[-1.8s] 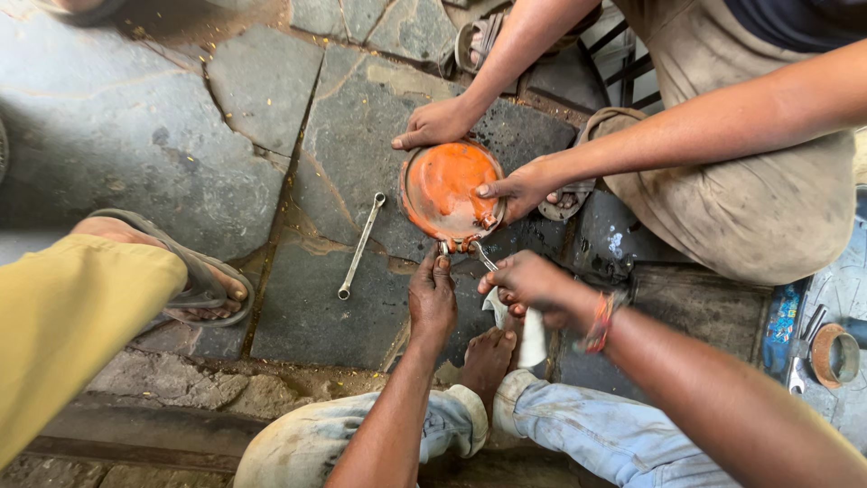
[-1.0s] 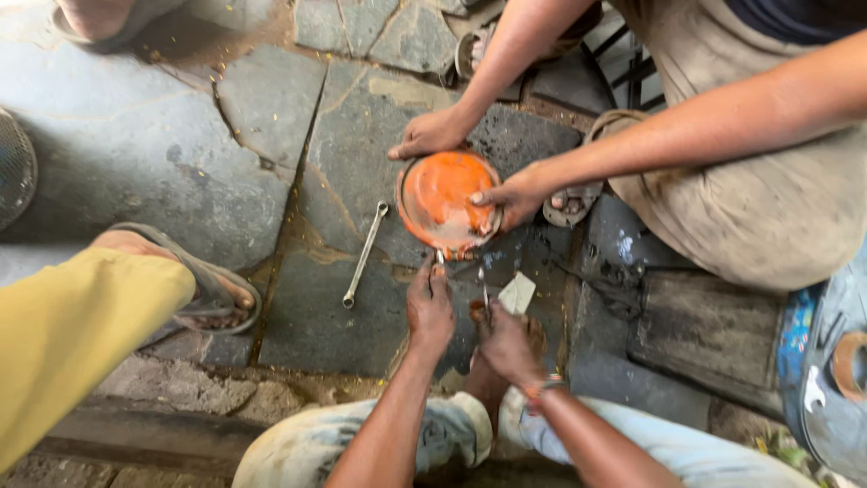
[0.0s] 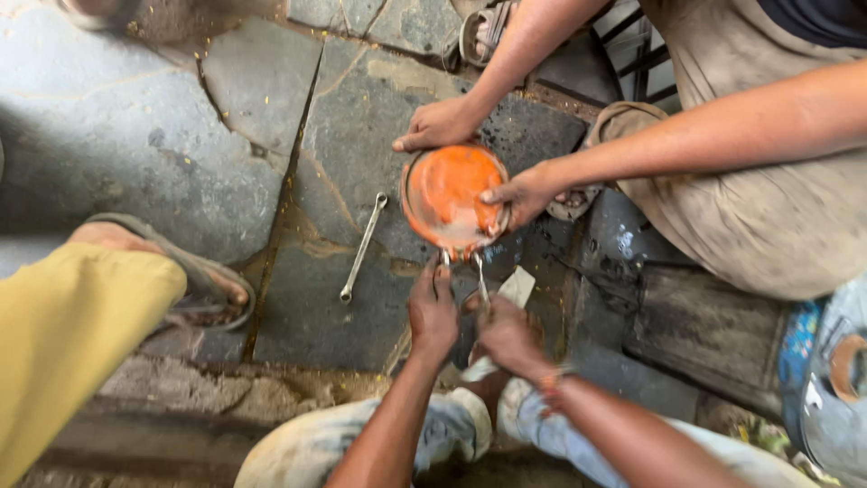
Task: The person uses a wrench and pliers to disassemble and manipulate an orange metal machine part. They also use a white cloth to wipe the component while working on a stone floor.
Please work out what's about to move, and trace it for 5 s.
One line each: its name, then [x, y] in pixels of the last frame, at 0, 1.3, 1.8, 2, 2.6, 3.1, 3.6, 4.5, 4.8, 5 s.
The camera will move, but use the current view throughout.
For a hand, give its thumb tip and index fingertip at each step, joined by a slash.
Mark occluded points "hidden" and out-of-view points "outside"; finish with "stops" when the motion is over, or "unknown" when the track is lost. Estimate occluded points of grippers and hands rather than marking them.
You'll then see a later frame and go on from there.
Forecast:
steel ring wrench: [484, 291] [483, 285] [476, 270] [479, 272] [491, 275] [505, 282] [508, 272] [488, 266] [486, 290] [493, 291]
white cloth: [511, 296] [501, 349] [520, 293] [518, 300] [521, 299] [543, 324] [552, 307] [525, 289] [529, 295] [529, 301]
left hand: [443, 266]/[436, 249] [441, 265]/[434, 246] [441, 267]/[434, 250] [446, 265]/[438, 249] [442, 246]/[454, 257] [441, 246]/[449, 267] [443, 245]/[455, 263] [455, 257]/[458, 273] [443, 250]/[456, 275] [439, 250]/[455, 270]
right hand: [473, 294]/[472, 299] [477, 295]/[472, 303] [467, 276]/[466, 275] [468, 277]/[471, 280] [476, 277]/[477, 289] [487, 273]/[492, 298] [493, 268]/[499, 294] [465, 258]/[478, 247] [472, 289]/[479, 292] [488, 297]/[483, 291]

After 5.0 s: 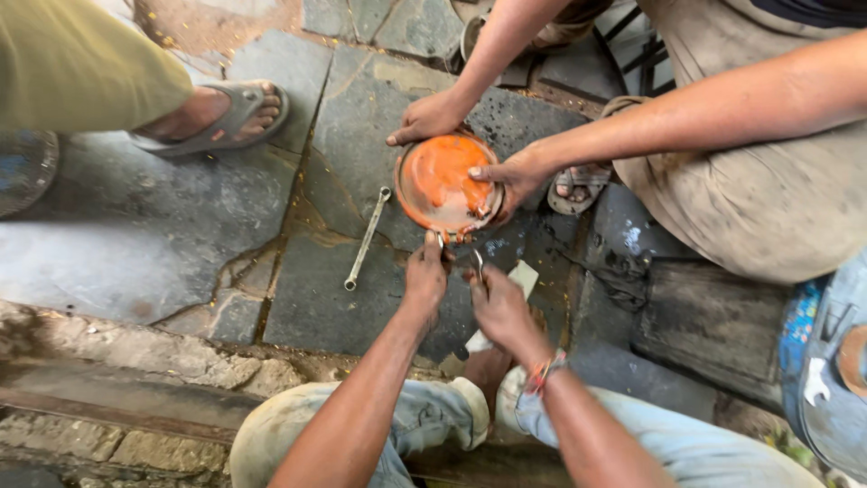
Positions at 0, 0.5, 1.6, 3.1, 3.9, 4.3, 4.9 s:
steel ring wrench: [481, 275] [469, 257] [475, 257] [479, 272] [487, 275] [476, 264] [485, 275]
white cloth: [516, 285] [479, 331] [506, 271] [499, 272] [495, 276] [523, 325] [505, 274]
right hand: [475, 281]/[472, 276] [460, 265]/[470, 275] [453, 241]/[458, 248] [475, 285]/[479, 298] [485, 286]/[480, 307] [477, 276]/[482, 300] [479, 289]/[477, 303]

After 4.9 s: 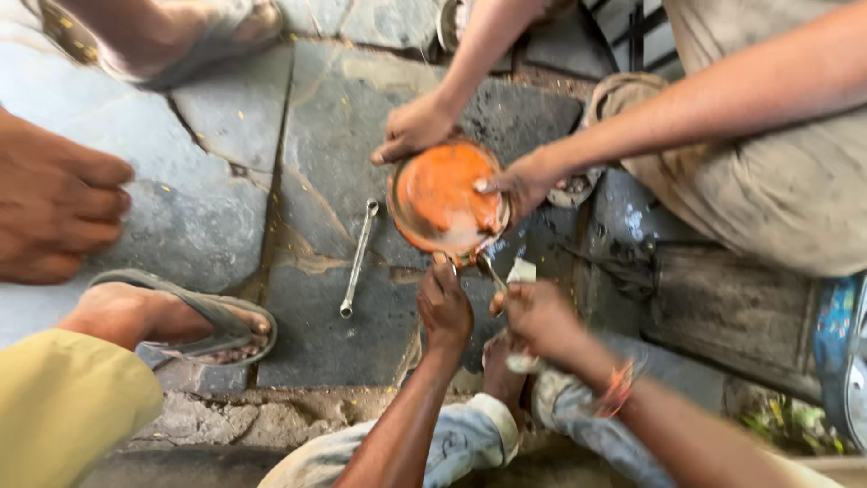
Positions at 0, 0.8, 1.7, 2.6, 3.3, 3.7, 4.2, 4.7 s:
steel ring wrench: [499, 282] [498, 278] [488, 275] [512, 281] [484, 282] [472, 267] [508, 274] [498, 266]
steel ring wrench: [451, 268] [443, 255] [447, 252] [448, 255] [445, 256] [439, 257] [451, 247] [449, 251]
white cloth: [520, 278] [515, 279] [512, 268] [512, 299] [509, 277] [511, 275] [518, 272] [543, 327]
left hand: [444, 257]/[448, 264] [434, 245]/[444, 258] [433, 240]/[452, 266] [437, 249]/[449, 258] [433, 249]/[451, 274] [422, 243]/[441, 267] [440, 240]/[451, 264] [436, 240]/[459, 266]
right hand: [495, 297]/[493, 313] [503, 292]/[505, 304] [489, 293]/[488, 298] [519, 296]/[516, 306] [475, 303]/[473, 303] [457, 272]/[463, 275] [501, 290]/[509, 291] [500, 280]/[517, 300]

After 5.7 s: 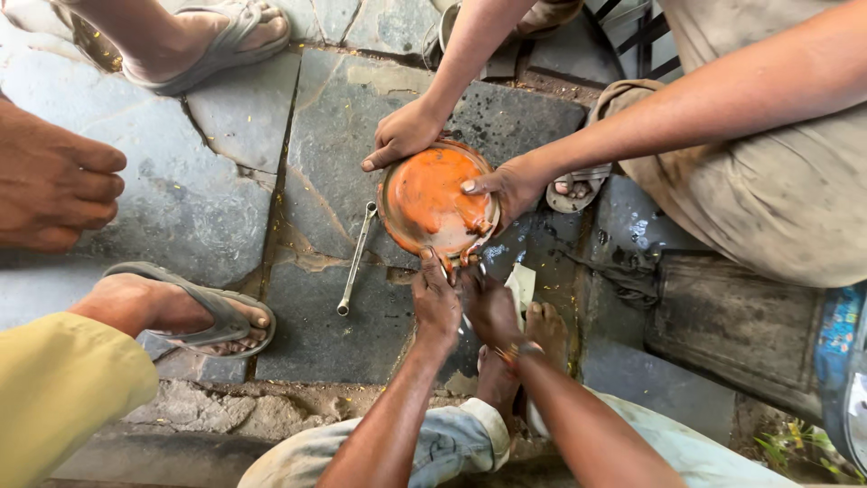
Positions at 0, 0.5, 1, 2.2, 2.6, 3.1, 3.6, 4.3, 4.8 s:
steel ring wrench: [478, 274] [507, 291] [498, 281] [508, 288] [498, 292] [494, 296] [492, 271] [485, 295] [491, 295]
steel ring wrench: [446, 268] [449, 272] [449, 271] [450, 270] [453, 270] [450, 282] [508, 297] [431, 271] [434, 273]
white cloth: [520, 287] [509, 327] [502, 319] [509, 318] [522, 284] [523, 283] [527, 278] [512, 369] [517, 366]
left hand: [427, 254]/[446, 270] [438, 260]/[456, 285] [434, 260]/[457, 289] [433, 256]/[448, 268] [439, 258]/[450, 274] [452, 289]/[454, 287] [484, 322]/[487, 326] [422, 271]/[431, 303] [423, 269]/[436, 302]
right hand: [466, 280]/[476, 283] [518, 303]/[528, 315] [499, 291]/[507, 296] [512, 300]/[518, 303] [495, 300]/[502, 304] [480, 298]/[487, 311] [480, 278]/[484, 266] [487, 313]/[475, 268] [494, 310]/[481, 274]

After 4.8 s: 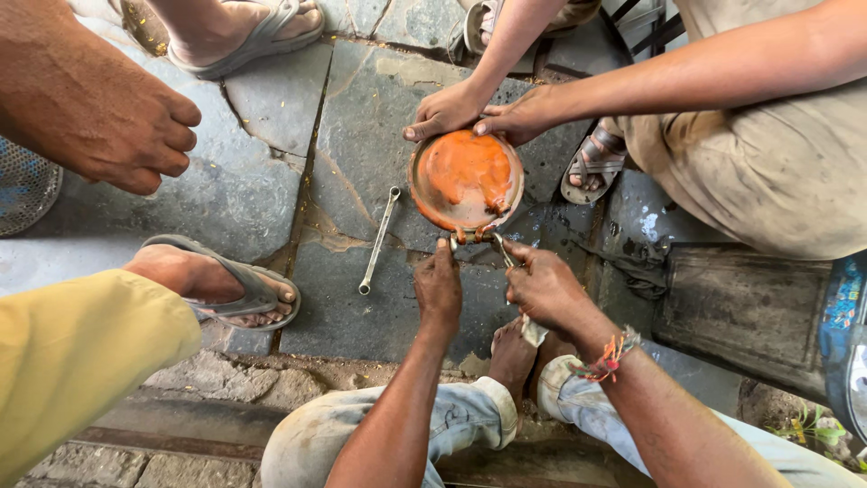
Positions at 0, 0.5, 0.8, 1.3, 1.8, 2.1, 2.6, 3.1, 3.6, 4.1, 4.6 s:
steel ring wrench: [508, 262] [512, 263] [513, 261] [508, 254] [499, 267] [502, 269] [488, 259] [509, 261] [503, 255] stops
white cloth: [532, 328] [528, 331] [529, 327] [535, 310] [537, 263] [542, 261] [534, 275] [541, 262] [537, 256] [537, 251] [545, 255]
left hand: [442, 240]/[455, 272] [443, 231]/[459, 257] [446, 232]/[462, 255] [445, 234]/[462, 257] [458, 250]/[468, 264] [466, 256]/[464, 257] [466, 253]/[471, 272] [450, 236]/[473, 255] [457, 237]/[473, 258] [464, 255]/[478, 276] [466, 263]/[475, 291]
right hand: [511, 274]/[499, 242] [512, 273]/[506, 241] [515, 271]/[508, 239] [509, 261]/[498, 243] [491, 273]/[496, 282] [491, 275]/[490, 279] [469, 260]/[474, 263] [511, 266]/[513, 251] [497, 260]/[499, 255] [491, 256]/[489, 251] [488, 257]/[492, 260]

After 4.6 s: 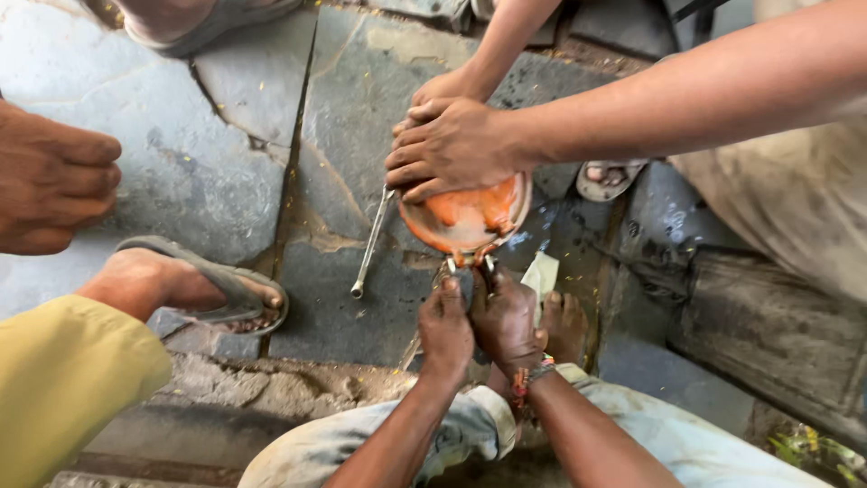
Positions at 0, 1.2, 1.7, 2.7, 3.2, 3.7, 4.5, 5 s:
steel ring wrench: [492, 274] [506, 289] [487, 284] [484, 279] [488, 283] [496, 279] [489, 279] [492, 286]
white cloth: [539, 279] [507, 363] [524, 292] [526, 292] [532, 284] [493, 347] [535, 280] [528, 287]
left hand: [454, 284]/[464, 312] [436, 250]/[456, 269] [436, 252]/[457, 266] [444, 290]/[456, 311] [442, 272]/[440, 255] [445, 272]/[435, 247] [448, 269]/[457, 276] [443, 262]/[443, 259]
right hand: [479, 279]/[482, 281] [500, 309]/[505, 267] [478, 284]/[483, 276] [460, 276]/[466, 288] [493, 300]/[494, 283] [494, 289]/[496, 265] [473, 285]/[476, 290] [480, 291]/[483, 292]

